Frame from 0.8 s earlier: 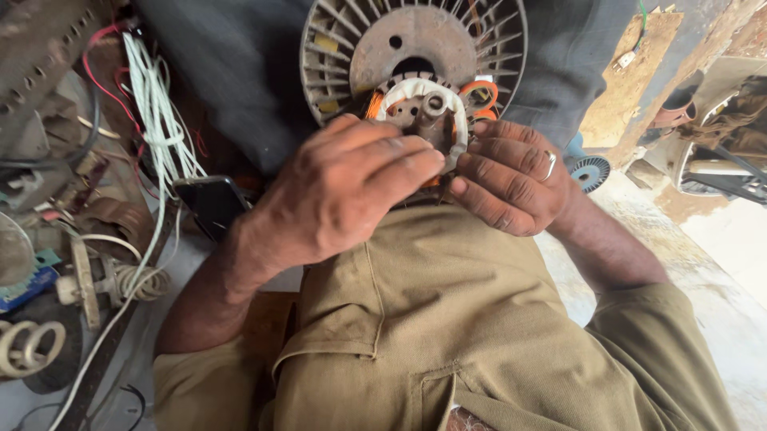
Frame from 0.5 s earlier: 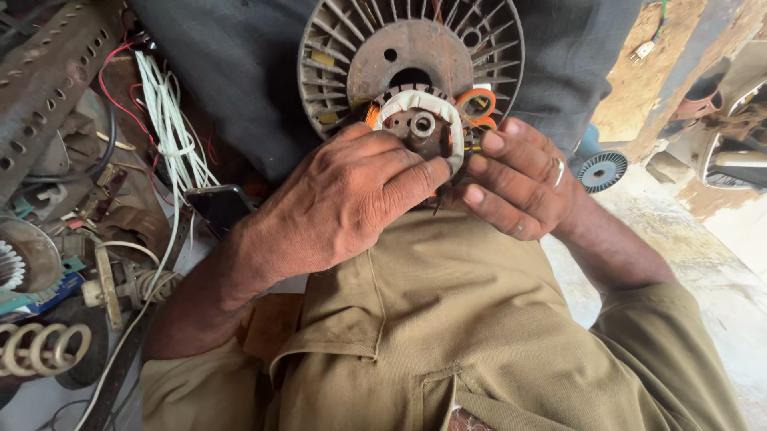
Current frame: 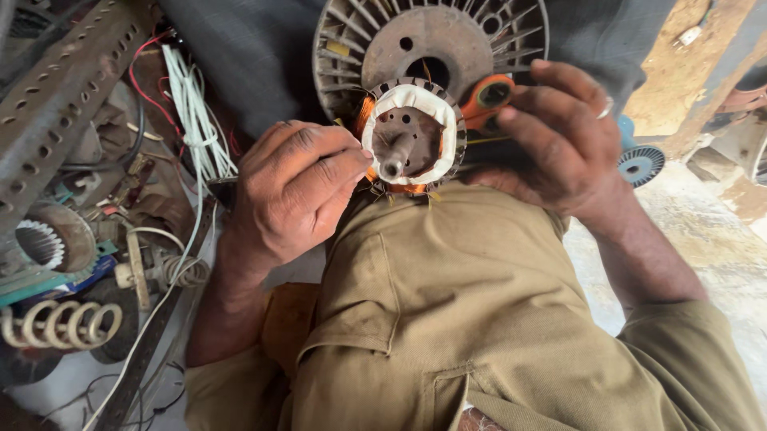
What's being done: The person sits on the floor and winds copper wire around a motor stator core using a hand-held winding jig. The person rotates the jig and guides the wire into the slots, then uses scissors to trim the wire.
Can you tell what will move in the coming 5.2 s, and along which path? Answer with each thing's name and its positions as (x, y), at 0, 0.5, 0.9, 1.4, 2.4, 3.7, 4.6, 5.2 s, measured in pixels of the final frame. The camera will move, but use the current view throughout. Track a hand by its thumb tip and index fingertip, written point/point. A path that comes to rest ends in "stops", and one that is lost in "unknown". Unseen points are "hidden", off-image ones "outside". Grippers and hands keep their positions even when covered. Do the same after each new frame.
orange-handled scissors: (482, 108) (518, 118) (544, 126) (365, 284) (348, 246) (351, 234) (389, 210) (327, 129)
copper-wound motor stator with shaft: (407, 138) (409, 137) (407, 136) (407, 136) (412, 134) (419, 130) stops
left hand: (362, 164)/(365, 154) (343, 159)/(337, 153) (348, 160)/(341, 151) (389, 232)/(366, 188) (375, 235)/(383, 198) (386, 209)/(396, 186) (396, 179)/(405, 159) (363, 134)/(361, 124)
right hand: (471, 181)/(508, 107) (471, 160)/(478, 100) (542, 142)/(563, 109) (433, 262)/(438, 233) (441, 175)/(432, 70) (450, 168)/(434, 69) (455, 176)/(435, 70) (451, 176)/(432, 70)

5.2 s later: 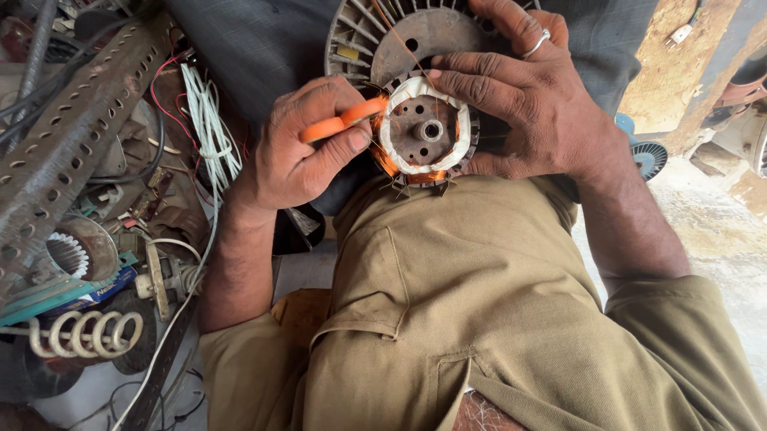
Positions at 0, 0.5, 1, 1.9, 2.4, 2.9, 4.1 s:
orange-handled scissors: (345, 120) (282, 114) (312, 179) (375, 92) (335, 73) (288, 51) (284, 83)
copper-wound motor stator with shaft: (424, 129) (421, 130) (421, 130) (426, 134) (418, 135) (426, 133) (431, 68)
left hand: (372, 132)/(370, 124) (342, 139)/(346, 135) (371, 176)/(359, 177) (409, 94)/(394, 61) unknown
right hand: (455, 170)/(432, 72) (454, 169)/(430, 74) (451, 164)/(433, 74) (447, 171)/(431, 75) (450, 174)/(454, 149) (472, 150)/(464, 138) (480, 109)/(491, 17)

